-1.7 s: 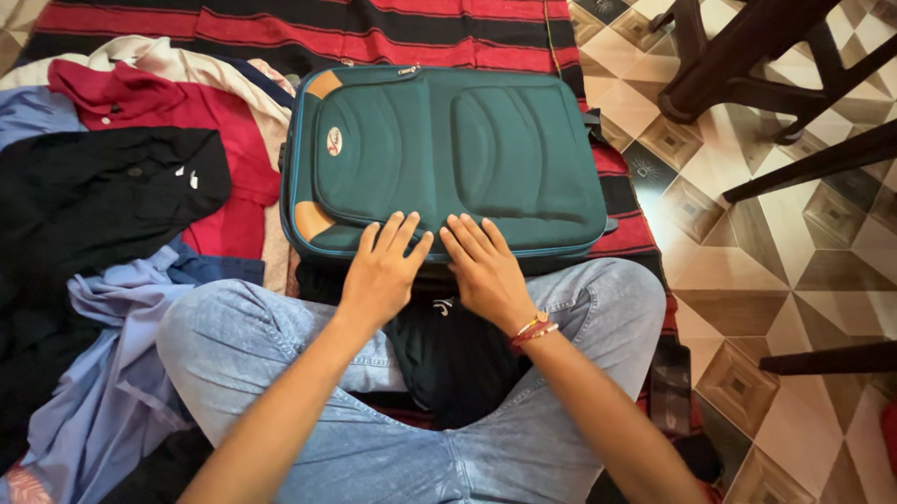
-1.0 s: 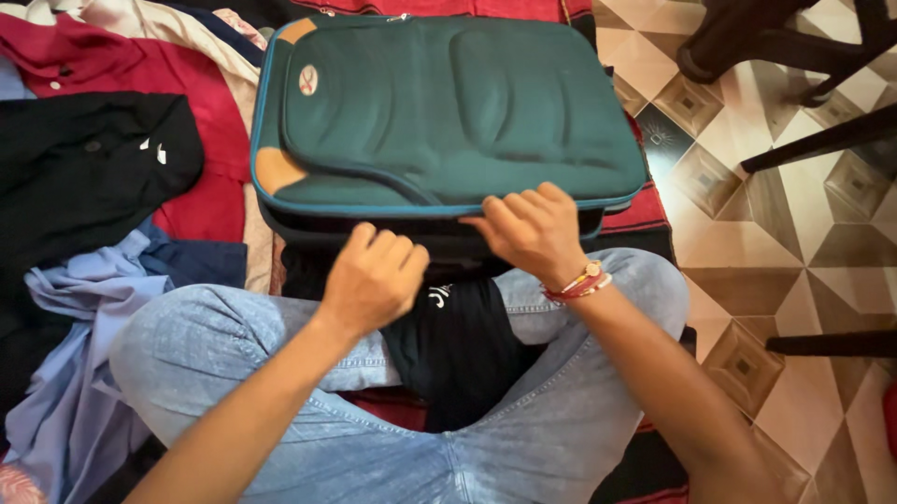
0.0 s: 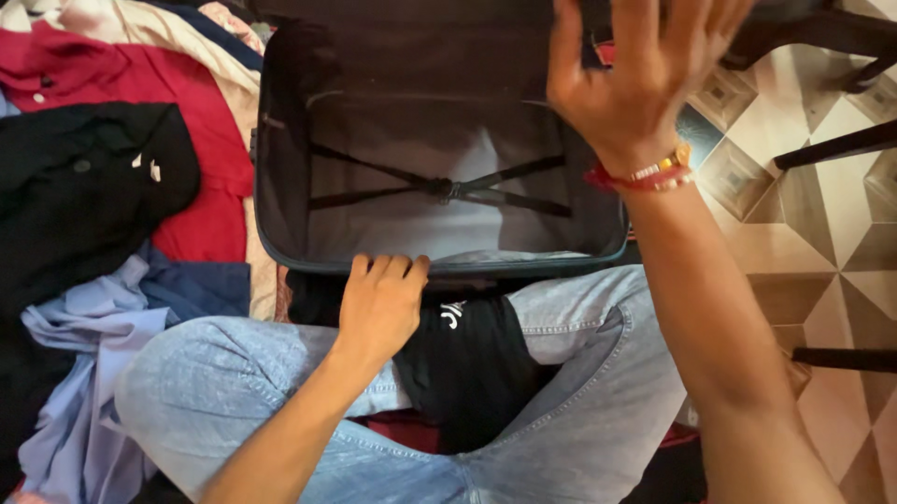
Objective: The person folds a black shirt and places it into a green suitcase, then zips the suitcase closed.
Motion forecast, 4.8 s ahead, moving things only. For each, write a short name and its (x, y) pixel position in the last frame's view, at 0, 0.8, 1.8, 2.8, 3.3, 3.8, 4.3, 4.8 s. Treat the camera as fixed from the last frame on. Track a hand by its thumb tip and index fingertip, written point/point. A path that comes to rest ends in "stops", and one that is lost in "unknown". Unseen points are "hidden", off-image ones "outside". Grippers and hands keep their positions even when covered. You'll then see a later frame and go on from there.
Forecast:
green suitcase: (442, 151) (456, 164) (471, 166) stops
black collared shirt: (77, 203) (77, 203) (29, 264) (364, 196) (447, 230) (451, 235) (424, 234) (443, 244)
left hand: (422, 278)/(422, 258) (381, 298)/(385, 288) (70, 283)/(29, 274) (436, 310)/(403, 292) (536, 389)/(518, 338) (409, 300)/(389, 291) (184, 211)/(176, 211) (462, 223)/(452, 205)
right hand: (569, 27)/(599, 6) (490, 292)/(489, 287) (465, 306)/(473, 292) (477, 117)/(455, 96) (537, 111)/(534, 90) (533, 236)/(554, 226) (585, 222)/(601, 215) (507, 212)/(529, 193)

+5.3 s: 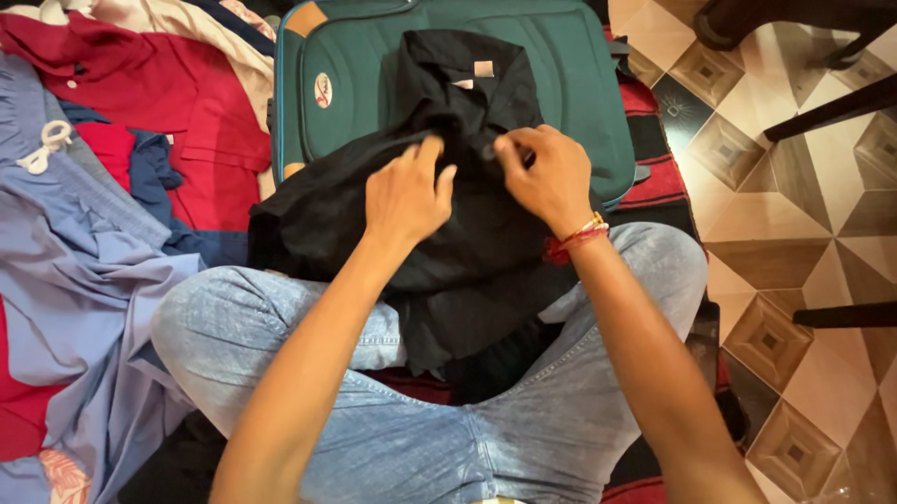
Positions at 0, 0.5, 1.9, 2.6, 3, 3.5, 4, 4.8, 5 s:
smartphone: (705, 343) (698, 327) (702, 325) (700, 334) (704, 329) (687, 350) (692, 340) (699, 329) (700, 326)
left hand: (451, 170)/(440, 150) (455, 152)/(449, 141) (465, 148)/(454, 141) (479, 168)/(463, 167) (477, 172)/(459, 171) stops
right hand: (502, 140)/(515, 139) (671, 332)/(714, 328) (477, 175)/(479, 147) (685, 353)/(721, 357) (679, 350)/(721, 345) (703, 327)/(693, 353) (706, 311)/(688, 304) (716, 327)/(712, 328) (715, 326)/(718, 322)

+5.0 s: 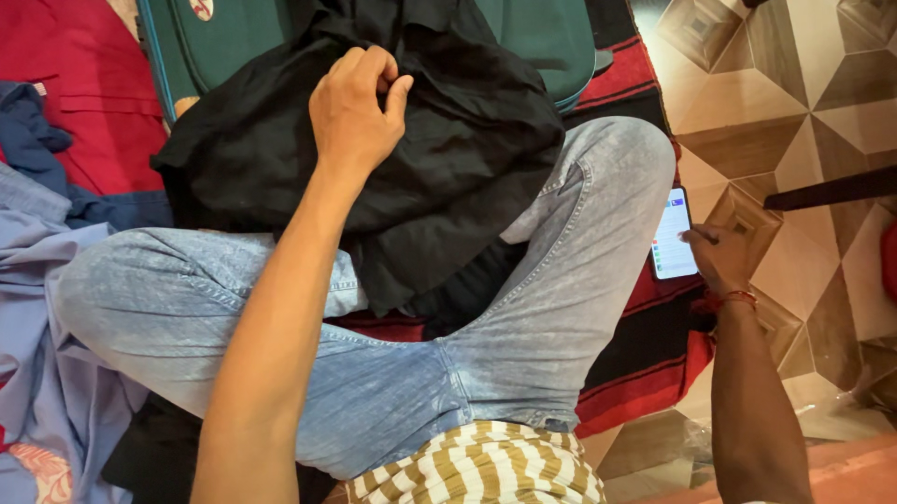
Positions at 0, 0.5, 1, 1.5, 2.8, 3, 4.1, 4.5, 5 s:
black collared shirt: (392, 147) (392, 149) (392, 149) (387, 147) (375, 148) (375, 142) (370, 153) (375, 153) (376, 146)
smartphone: (671, 235) (671, 237) (672, 235) (673, 237) (666, 263) stops
left hand: (407, 80)/(387, 84) (407, 79)/(387, 84) (405, 78)/(387, 84) (405, 78)/(385, 82) (382, 85)/(377, 75) (381, 79)/(374, 70) (389, 58)/(384, 82) (378, 65)/(381, 82) (367, 65)/(369, 62)
right hand: (686, 233)/(690, 229) (672, 222)/(688, 243) (649, 238)/(688, 234) (653, 242)/(692, 237) (395, 90)/(400, 75) (402, 76)/(406, 67) (385, 105)/(380, 92) (396, 93)/(396, 81) (389, 91)/(398, 73)

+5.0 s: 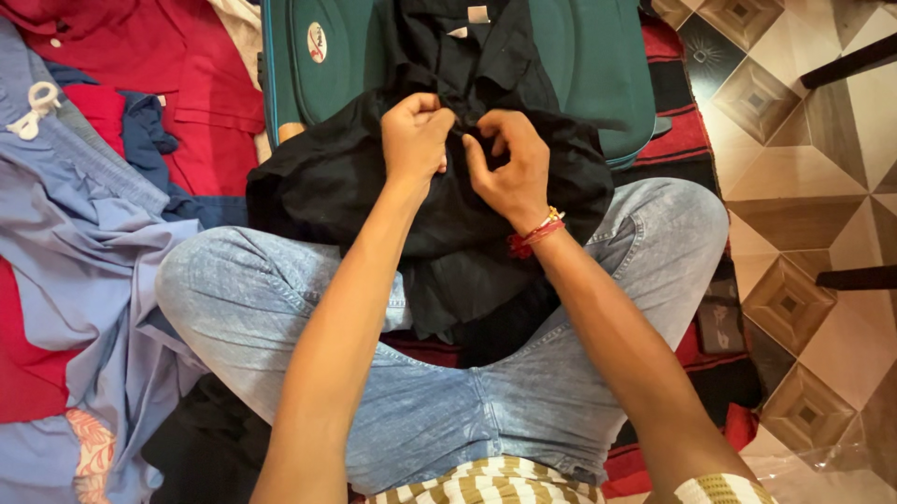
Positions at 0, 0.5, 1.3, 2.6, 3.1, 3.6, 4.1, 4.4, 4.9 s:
black collared shirt: (448, 182) (446, 168) (436, 122) (445, 178) (434, 177) (445, 177) (439, 167) (446, 177) (445, 175)
left hand: (450, 111)/(451, 109) (368, 91)/(351, 72) unknown
right hand: (469, 136)/(481, 121) (555, 87)/(572, 66) (618, 6)/outside (638, 233)/(654, 239) (738, 122)/(753, 110) (553, 48)/outside (595, 55)/(635, 60) (596, 60)/(621, 45) (614, 57)/(635, 50)

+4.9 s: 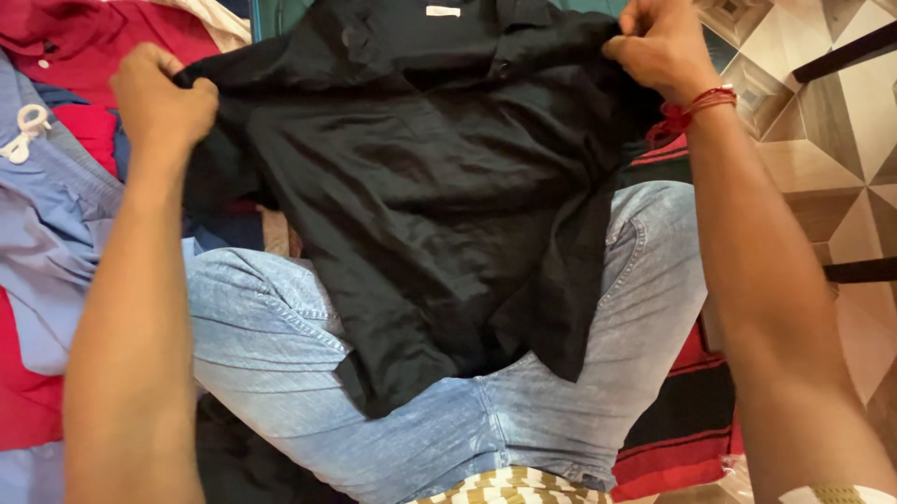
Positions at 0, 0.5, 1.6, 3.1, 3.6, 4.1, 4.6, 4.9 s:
green suitcase: (280, 17) (280, 17) (280, 17) hidden hidden (434, 100) (425, 75) (420, 81)
black collared shirt: (435, 182) (440, 189) (440, 218) hidden (428, 179) (429, 191) (421, 175) (424, 191)
left hand: (203, 84)/(184, 75) (422, 218)/(406, 190) (420, 271)/(405, 271) unknown
right hand: (604, 49)/(626, 41) (505, 174)/(520, 155) (478, 261)/(502, 252) unknown

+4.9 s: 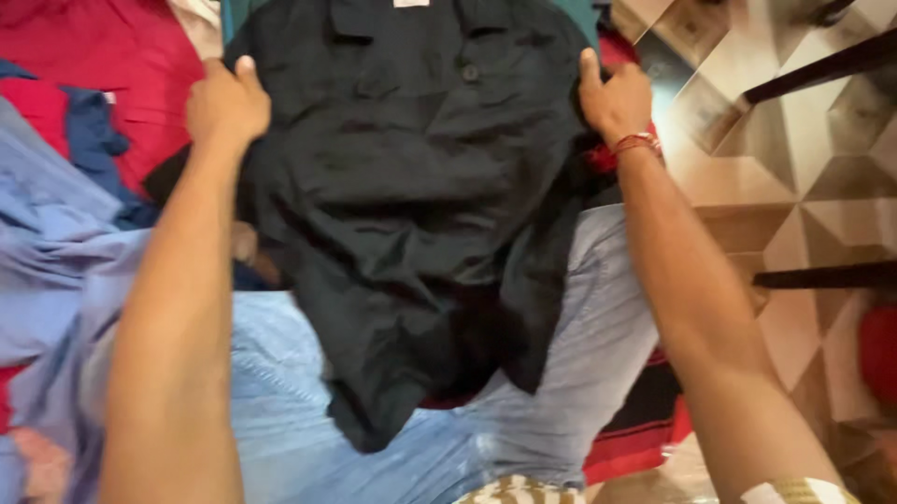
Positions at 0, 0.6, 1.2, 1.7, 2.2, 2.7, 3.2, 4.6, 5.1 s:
green suitcase: (413, 77) (431, 78) (436, 86) (430, 91) (432, 89) (446, 80) (472, 63) stops
black collared shirt: (413, 189) (428, 190) (428, 177) (428, 180) (423, 175) (430, 162) (471, 158) (329, 159) (309, 171)
left hand: (248, 68)/(224, 84) (258, 93)/(232, 99) (250, 99)/(229, 103) (243, 95)/(231, 99) (238, 87)/(233, 90) (192, 7)/(189, 9) (533, 30)/outside (201, 9)/outside outside
right hand: (582, 58)/(603, 86) (585, 67)/(600, 91) (591, 64)/(613, 86) (604, 65)/(616, 85) (609, 59)/(619, 76) (682, 14)/(681, 27) outside outside (485, 173)/(469, 131)

